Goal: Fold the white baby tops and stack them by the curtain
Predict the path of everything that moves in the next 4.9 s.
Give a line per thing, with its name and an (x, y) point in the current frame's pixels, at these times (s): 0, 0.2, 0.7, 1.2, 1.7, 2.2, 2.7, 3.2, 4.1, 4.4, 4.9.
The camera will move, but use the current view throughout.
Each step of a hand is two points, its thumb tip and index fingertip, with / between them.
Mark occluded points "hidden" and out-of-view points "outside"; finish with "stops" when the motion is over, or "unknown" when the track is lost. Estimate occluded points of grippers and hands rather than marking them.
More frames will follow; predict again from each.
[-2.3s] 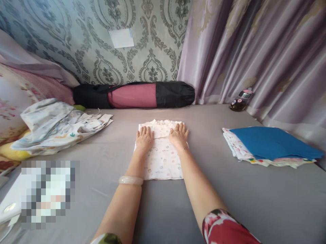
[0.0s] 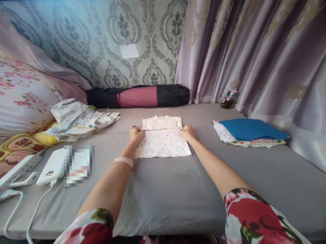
white patterned baby top: (162, 138) (162, 138) (162, 138) (162, 138) (163, 138) (162, 136) (162, 131) (162, 128) (163, 125) stops
left hand: (143, 131)/(142, 133) (141, 131)/(141, 132) (143, 135)/(140, 133) (139, 151)/(134, 150) (137, 155)/(134, 157) (141, 156)/(140, 153) (140, 137)/(139, 140) (142, 124)/(143, 125) (146, 117)/(146, 118) (146, 119)/(145, 120) (146, 120)/(143, 119)
right hand: (182, 131)/(183, 130) (184, 130)/(185, 128) (184, 135)/(183, 132) (189, 152)/(186, 147) (192, 155)/(188, 156) (192, 148)/(187, 150) (185, 139)/(185, 136) (184, 123)/(182, 123) (180, 116)/(182, 118) stops

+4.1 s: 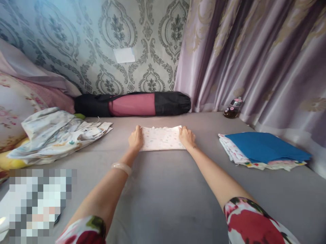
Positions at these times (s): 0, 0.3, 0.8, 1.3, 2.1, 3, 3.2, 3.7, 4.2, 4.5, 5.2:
left hand: (142, 129)/(141, 130) (141, 131)/(140, 133) (141, 133)/(138, 132) (157, 138)/(156, 133) (157, 139)/(155, 133) (149, 137)/(144, 133) (146, 137)/(141, 133) (146, 136)/(141, 132) (151, 138)/(147, 133) (153, 137)/(149, 131) (159, 139)/(158, 134)
right hand: (181, 128)/(183, 131) (180, 130)/(183, 132) (181, 130)/(183, 131) (158, 139)/(157, 132) (162, 137)/(166, 130) (171, 134)/(175, 130) (174, 134)/(180, 130) (174, 132)/(179, 129) (169, 134)/(174, 130) (167, 133)/(170, 128) (162, 137)/(162, 131)

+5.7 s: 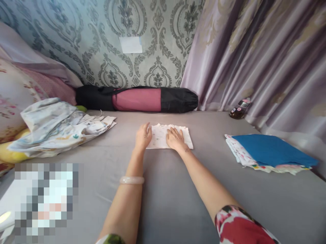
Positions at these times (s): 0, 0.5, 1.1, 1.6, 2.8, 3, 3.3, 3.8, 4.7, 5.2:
left hand: (150, 128)/(150, 124) (137, 131)/(137, 128) (135, 134)/(136, 129) (133, 135)/(135, 129) (139, 133)/(142, 128) (146, 133)/(149, 128) (148, 135)/(150, 129) (159, 135)/(160, 131) (159, 135)/(155, 129) (153, 131)/(153, 130)
right hand: (166, 134)/(166, 129) (159, 134)/(162, 127) (151, 134)/(153, 128) (145, 133)/(146, 127) (151, 133)/(152, 127) (152, 135)/(152, 129) (157, 132)/(158, 126) (163, 133)/(163, 127) (177, 133)/(180, 128) (182, 130)/(179, 131)

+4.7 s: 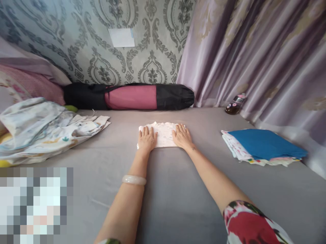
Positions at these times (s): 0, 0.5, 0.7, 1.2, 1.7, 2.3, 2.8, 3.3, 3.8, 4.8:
white patterned baby top: (164, 135) (164, 135) (164, 135) (163, 136) (163, 135) (165, 134) (168, 134) (168, 159) (167, 161) (167, 162)
left hand: (156, 133)/(151, 128) (149, 130)/(150, 129) (148, 130)/(149, 127) (151, 128)/(148, 124) (148, 128)/(148, 125) (145, 127)/(144, 125) (143, 129)/(139, 131) (140, 162)/(144, 160) (131, 173)/(149, 160) (159, 154)/(162, 145)
right hand: (173, 131)/(177, 125) (179, 128)/(176, 128) (179, 129)/(175, 127) (178, 130)/(179, 127) (178, 129)/(177, 126) (184, 126)/(182, 123) (197, 129)/(190, 126) (201, 162)/(192, 161) (198, 167)/(185, 162) (171, 155)/(167, 144)

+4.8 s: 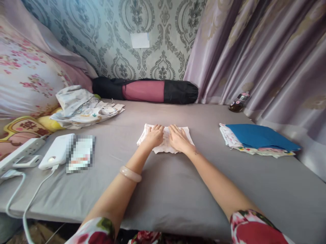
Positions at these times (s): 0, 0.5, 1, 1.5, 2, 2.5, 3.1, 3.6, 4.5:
left hand: (161, 134)/(164, 128) (165, 135)/(166, 129) (165, 136)/(166, 130) (165, 135)/(166, 129) (163, 135)/(163, 129) (164, 136)/(163, 129) (160, 133)/(157, 128) (155, 131)/(151, 127) (152, 131)/(147, 127)
right hand: (170, 134)/(168, 127) (167, 137)/(166, 129) (167, 137)/(166, 129) (168, 136)/(165, 130) (165, 137)/(163, 129) (167, 137)/(165, 129) (171, 135)/(170, 128) (176, 132)/(181, 127) (180, 132)/(185, 128)

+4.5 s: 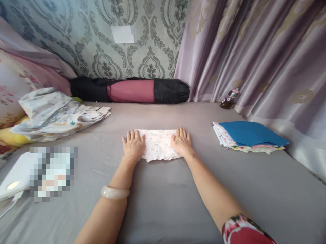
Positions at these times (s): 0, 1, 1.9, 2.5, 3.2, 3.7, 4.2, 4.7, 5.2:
left hand: (143, 136)/(137, 131) (131, 128)/(134, 125) (122, 128)/(127, 126) (122, 128)/(127, 126) (147, 137)/(149, 134) (149, 137)/(150, 135) (150, 139)/(152, 135) (150, 139)/(152, 136) (135, 136)/(134, 134)
right hand: (174, 135)/(178, 130) (153, 138)/(156, 130) (141, 141)/(144, 133) (130, 141)/(131, 133) (150, 141)/(151, 133) (157, 136)/(157, 129) (161, 139)/(161, 132) (169, 140)/(170, 132) (188, 135)/(185, 138)

